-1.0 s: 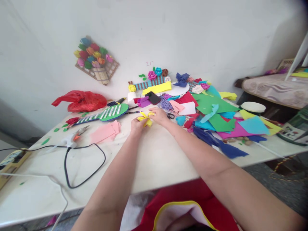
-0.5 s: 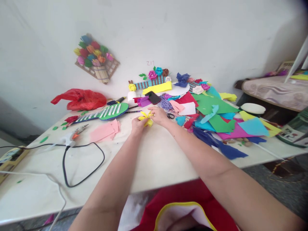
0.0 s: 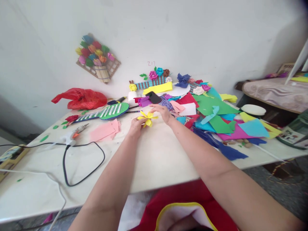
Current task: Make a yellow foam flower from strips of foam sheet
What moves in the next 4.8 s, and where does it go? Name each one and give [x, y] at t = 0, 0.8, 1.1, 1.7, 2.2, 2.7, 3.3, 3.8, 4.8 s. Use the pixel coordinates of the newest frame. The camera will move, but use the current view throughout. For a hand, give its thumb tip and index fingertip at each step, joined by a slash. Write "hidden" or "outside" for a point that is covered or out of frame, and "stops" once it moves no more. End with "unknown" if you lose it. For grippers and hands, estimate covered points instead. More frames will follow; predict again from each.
yellow foam flower: [148, 118] [150, 115] [151, 113] [146, 113] [146, 116] [149, 117] [151, 120] stops
left hand: [148, 119]/[147, 118] [147, 116]/[143, 112] [146, 114]/[145, 117] [153, 116]/[152, 121] [152, 118]/[151, 121] [153, 120]/[152, 123] [155, 122]/[154, 125] [153, 123]/[152, 126] [154, 122]/[151, 125]
right hand: [153, 110]/[150, 113] [154, 115]/[154, 116] [155, 113]/[155, 114] [153, 114]/[153, 114] [151, 117]/[149, 116] [153, 115]/[152, 116] [154, 118]/[154, 119] [154, 120]/[154, 121] [154, 120]/[153, 119]

